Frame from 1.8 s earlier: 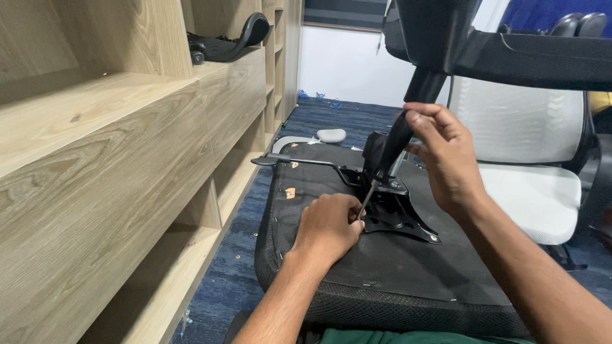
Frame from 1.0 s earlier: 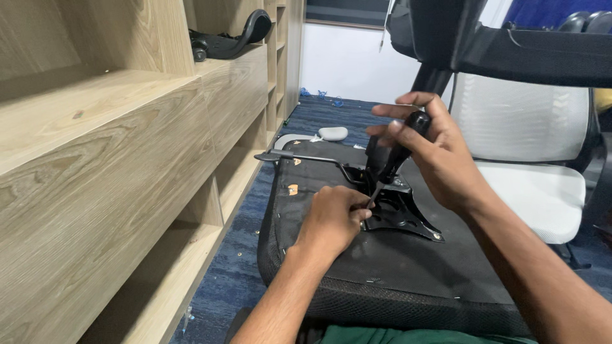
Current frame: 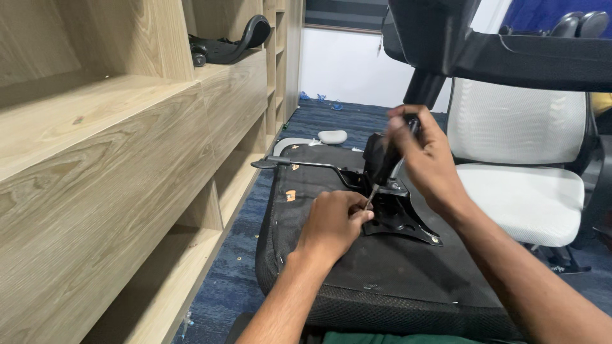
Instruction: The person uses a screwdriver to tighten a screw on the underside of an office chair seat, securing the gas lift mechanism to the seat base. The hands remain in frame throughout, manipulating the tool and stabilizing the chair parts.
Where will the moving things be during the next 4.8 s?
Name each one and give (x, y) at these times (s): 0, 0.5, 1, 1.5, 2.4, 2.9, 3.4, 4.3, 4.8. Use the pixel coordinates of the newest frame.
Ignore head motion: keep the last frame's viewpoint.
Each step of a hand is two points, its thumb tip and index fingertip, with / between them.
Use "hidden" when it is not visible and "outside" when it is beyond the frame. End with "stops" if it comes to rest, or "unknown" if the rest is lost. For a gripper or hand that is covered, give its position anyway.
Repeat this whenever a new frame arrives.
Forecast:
left hand: (370, 212)/(369, 208) (370, 213)/(369, 209) (373, 213)/(370, 206) (365, 214)/(369, 211) (363, 223)/(363, 209) stops
right hand: (387, 119)/(384, 113) (382, 128)/(393, 121) (399, 129)/(404, 119) (393, 131)/(391, 106) (393, 128)/(396, 111) (408, 123)/(399, 109) (410, 123)/(398, 108) (403, 130)/(401, 106) (392, 130)/(393, 106)

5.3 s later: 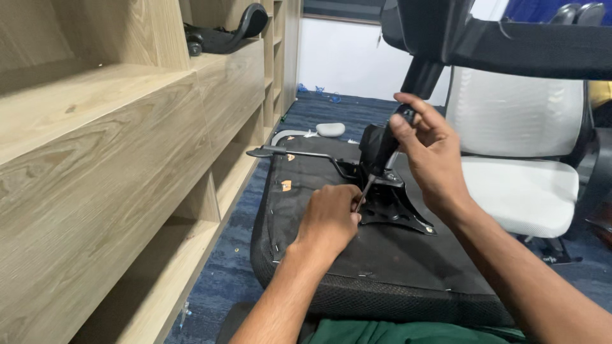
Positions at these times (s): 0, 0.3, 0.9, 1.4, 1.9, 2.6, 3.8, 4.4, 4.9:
right hand: (391, 118)/(392, 94) (390, 124)/(396, 97) (406, 114)/(403, 95) (404, 116)/(400, 96) (409, 122)/(403, 99) (390, 124)/(396, 103) (381, 130)/(390, 108) (386, 120)/(382, 93) (399, 122)/(389, 96)

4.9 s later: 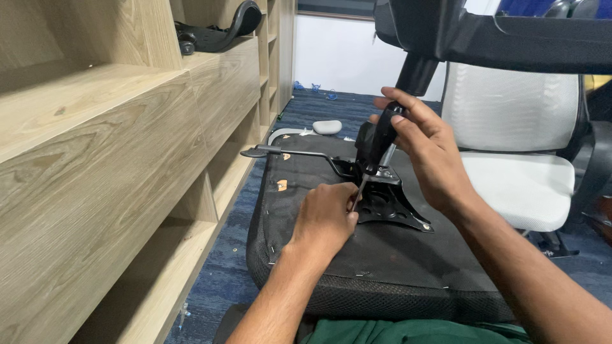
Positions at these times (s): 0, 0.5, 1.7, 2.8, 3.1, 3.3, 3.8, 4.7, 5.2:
right hand: (395, 121)/(385, 95) (398, 122)/(392, 101) (389, 122)/(402, 105) (394, 128)/(396, 104) (380, 128)/(393, 104) (393, 129)/(390, 104) (395, 125)/(395, 101) (389, 127)/(393, 103) (386, 127)/(383, 103)

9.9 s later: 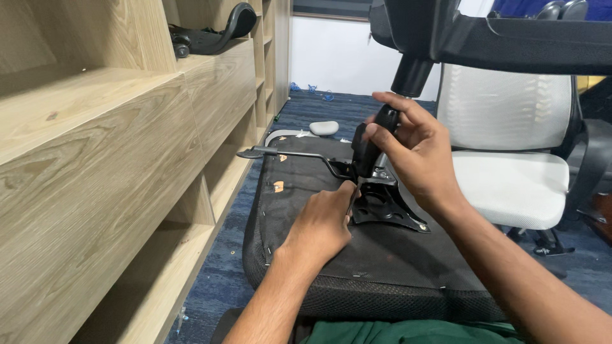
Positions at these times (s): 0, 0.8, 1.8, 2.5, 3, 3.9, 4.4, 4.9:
left hand: (344, 212)/(349, 198) (345, 216)/(349, 192) (354, 217)/(346, 210) (352, 215)/(346, 207) (349, 218)/(344, 198) (352, 218)/(345, 206) (348, 216)/(347, 196) (347, 212)/(350, 199)
right hand: (372, 129)/(374, 99) (377, 126)/(378, 103) (375, 131)/(379, 113) (384, 123)/(377, 97) (373, 128)/(370, 103) (368, 126)/(366, 98) (370, 134)/(375, 110) (379, 120)/(373, 101)

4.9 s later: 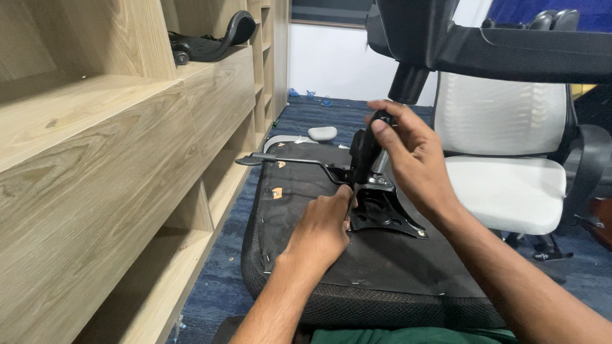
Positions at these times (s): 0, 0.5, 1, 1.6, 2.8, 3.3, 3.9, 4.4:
black-handled screwdriver: (364, 163) (363, 163) (363, 164) (374, 166) (370, 168) (374, 167) (369, 163) (449, 165)
left hand: (345, 218)/(348, 205) (349, 222)/(345, 208) (350, 221)/(342, 216) (343, 221)/(343, 212) (345, 222)/(346, 206) (349, 222)/(346, 210) (354, 221)/(345, 215) (368, 209)/(344, 191)
right hand: (375, 127)/(369, 109) (369, 125)/(366, 102) (370, 131)/(369, 107) (367, 134)/(374, 111) (365, 141)/(375, 118) (370, 138)/(378, 112) (376, 146)/(380, 101) (441, 134)/(460, 105)

